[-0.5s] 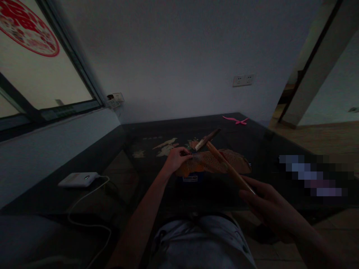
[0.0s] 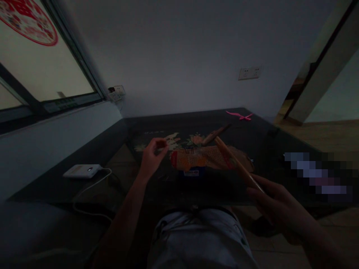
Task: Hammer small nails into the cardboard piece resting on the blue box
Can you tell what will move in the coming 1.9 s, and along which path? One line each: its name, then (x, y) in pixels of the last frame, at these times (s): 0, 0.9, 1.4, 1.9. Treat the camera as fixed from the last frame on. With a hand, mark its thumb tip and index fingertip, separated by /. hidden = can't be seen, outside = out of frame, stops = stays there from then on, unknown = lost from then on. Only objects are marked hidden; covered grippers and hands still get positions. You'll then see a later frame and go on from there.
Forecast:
small metal nail: hidden (172, 178) (191, 143) (197, 148)
left hand: (169, 147)/(167, 143) (169, 179)/(171, 176) (191, 145)/(190, 143) (198, 148)/(197, 147)

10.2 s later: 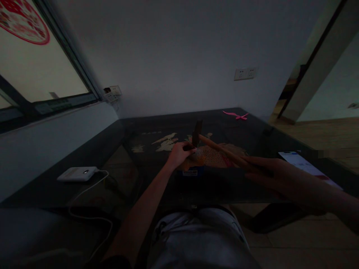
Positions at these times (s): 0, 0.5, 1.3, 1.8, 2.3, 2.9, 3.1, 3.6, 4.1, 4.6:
wooden-handled hammer: (229, 154) (227, 156) (236, 171) (235, 177) (238, 177) (237, 175) (238, 174) (240, 174) (239, 156) (238, 147)
small metal nail: hidden hidden hidden hidden hidden (176, 159) (199, 141) (199, 147) stops
left hand: (195, 151)/(196, 149) (195, 150)/(195, 149) (170, 150)/(169, 144) (165, 175)/(165, 173) (168, 173)/(169, 170) (176, 154)/(175, 156) (197, 140)/(196, 139) (199, 149)/(199, 148) stops
right hand: (244, 175)/(232, 164) (243, 177)/(232, 166) (247, 196)/(232, 182) (247, 209)/(231, 190) (248, 208)/(234, 190) (246, 205)/(233, 188) (246, 202)/(234, 187) (248, 201)/(236, 186) (250, 182)/(242, 166) (252, 174)/(243, 158)

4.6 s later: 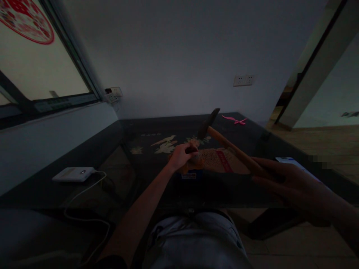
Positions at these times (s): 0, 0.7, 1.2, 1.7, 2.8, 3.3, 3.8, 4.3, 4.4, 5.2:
wooden-handled hammer: (236, 151) (230, 151) (230, 153) (227, 160) stops
right hand: (249, 178)/(241, 162) (245, 175)/(234, 161) (245, 180)/(235, 168) (245, 183)/(233, 171) (244, 183)/(235, 171) (244, 182)/(232, 170) (245, 182)/(234, 168) (244, 181)/(232, 170) (245, 181)/(232, 168) (245, 180)/(231, 166)

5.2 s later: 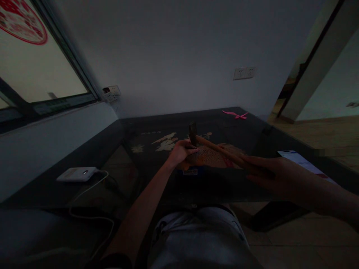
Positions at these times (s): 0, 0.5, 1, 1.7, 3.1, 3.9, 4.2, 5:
wooden-handled hammer: (227, 153) (228, 152) (227, 156) (224, 156) (239, 175) (240, 173) (240, 172) (238, 171)
small metal nail: hidden hidden hidden hidden hidden (170, 166) (198, 137) (199, 147)
left hand: (200, 150)/(197, 147) (199, 150)/(197, 146) (198, 152)/(198, 147) (199, 152)/(197, 147) (160, 176)/(161, 174) (168, 168)/(169, 165) (197, 138)/(195, 138) (199, 148)/(199, 147)
right hand: (246, 174)/(232, 161) (245, 175)/(233, 163) (245, 175)/(232, 163) (240, 177)/(229, 167) (253, 211)/(238, 192) (248, 200)/(236, 185) (247, 198)/(236, 185) (244, 196)/(234, 183)

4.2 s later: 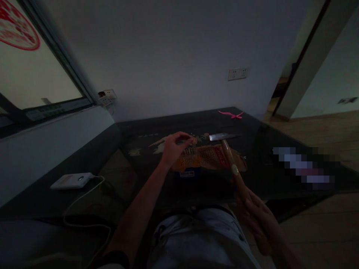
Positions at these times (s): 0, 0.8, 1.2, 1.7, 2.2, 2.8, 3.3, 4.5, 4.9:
wooden-handled hammer: (236, 172) (233, 172) (235, 151) (226, 152) (226, 154) (227, 150) (225, 156) (226, 156) (228, 156)
small metal nail: (193, 139) (195, 149) stops
left hand: (192, 140)/(191, 140) (195, 149)/(196, 149) stops
right hand: (244, 198)/(233, 185) (240, 196)/(231, 183) (249, 181)/(239, 160) (244, 177)/(231, 163) (245, 175)/(233, 162) (245, 175)/(234, 163) (245, 177)/(234, 167) (243, 180)/(234, 170) (243, 179)/(235, 170)

